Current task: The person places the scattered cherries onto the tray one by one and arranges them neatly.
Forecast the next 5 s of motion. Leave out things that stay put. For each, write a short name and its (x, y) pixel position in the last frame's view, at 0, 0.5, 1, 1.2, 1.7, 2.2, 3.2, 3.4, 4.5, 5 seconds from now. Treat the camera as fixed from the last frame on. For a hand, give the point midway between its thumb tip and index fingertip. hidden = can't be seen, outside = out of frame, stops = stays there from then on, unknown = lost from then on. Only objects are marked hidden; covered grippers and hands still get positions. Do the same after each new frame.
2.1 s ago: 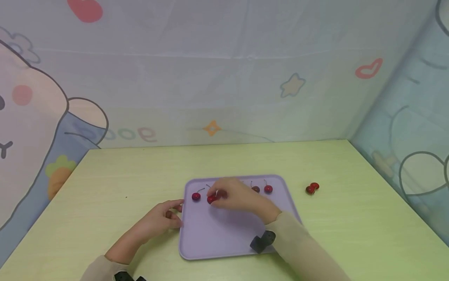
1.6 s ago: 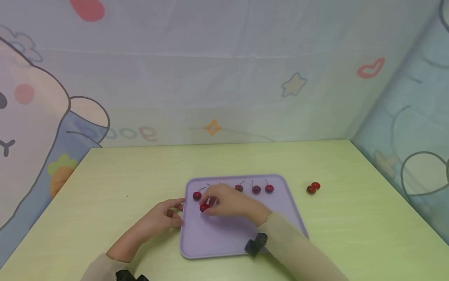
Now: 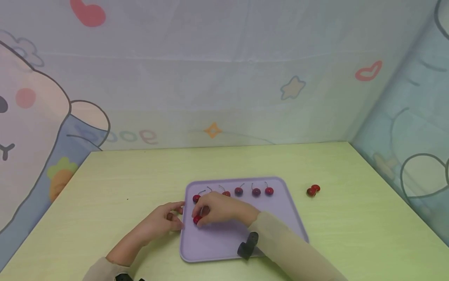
right hand: (197, 217) (196, 217) (196, 216) (196, 216) (196, 217) (198, 212) (250, 174) (265, 170) (297, 174) (298, 179)

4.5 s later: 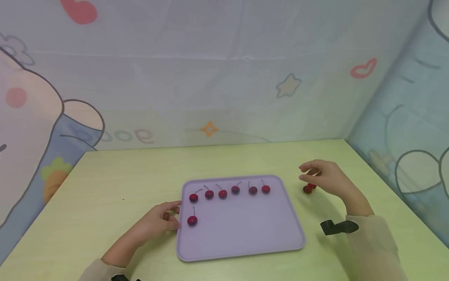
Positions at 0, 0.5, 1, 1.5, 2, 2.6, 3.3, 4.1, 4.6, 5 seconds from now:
dark red cherry: (307, 190) (307, 190) (307, 190) (307, 190) (306, 189) (305, 188) (300, 181) (296, 177) (284, 175) (272, 175)
bright red cherry: (312, 186) hidden hidden hidden hidden hidden (307, 178) hidden hidden hidden
right hand: (294, 172) (295, 177) (296, 180) (297, 183) (297, 186) (297, 184) (291, 177) (288, 175) (278, 174) (266, 174)

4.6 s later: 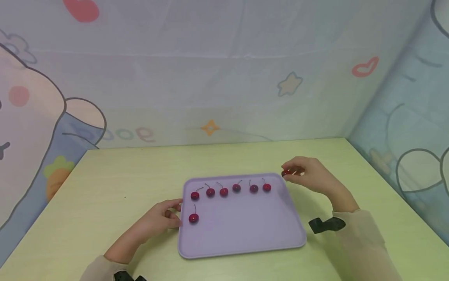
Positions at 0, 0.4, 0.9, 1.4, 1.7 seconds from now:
dark red cherry: (286, 173) (273, 174) (252, 176) (229, 187) (221, 194)
right hand: (279, 172) (267, 172) (247, 176) (226, 186) (219, 193)

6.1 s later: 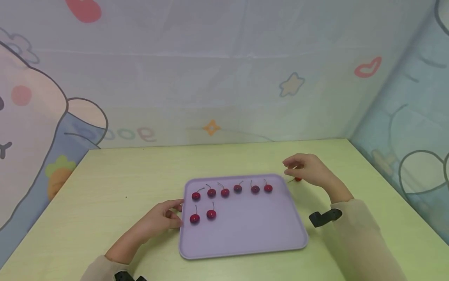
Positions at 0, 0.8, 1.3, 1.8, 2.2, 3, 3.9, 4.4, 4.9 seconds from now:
bright red cherry: (298, 178) (298, 178) (298, 177) (299, 178) (300, 173) (290, 166) (255, 178) (247, 188) (238, 194)
right hand: (280, 167) (288, 169) (288, 173) (290, 175) (291, 171) (282, 164) (250, 179) (242, 188) (234, 193)

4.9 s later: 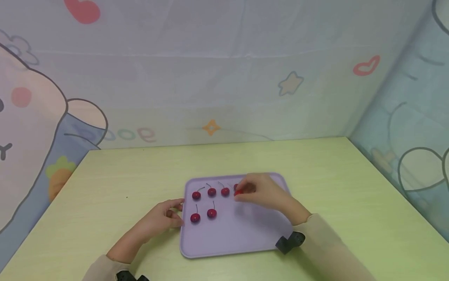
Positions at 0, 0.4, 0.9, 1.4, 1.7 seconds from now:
bright red cherry: (239, 193) (234, 198) (230, 202) (229, 208) (229, 208)
right hand: (234, 192) (229, 196) (226, 200) (225, 206) (224, 206)

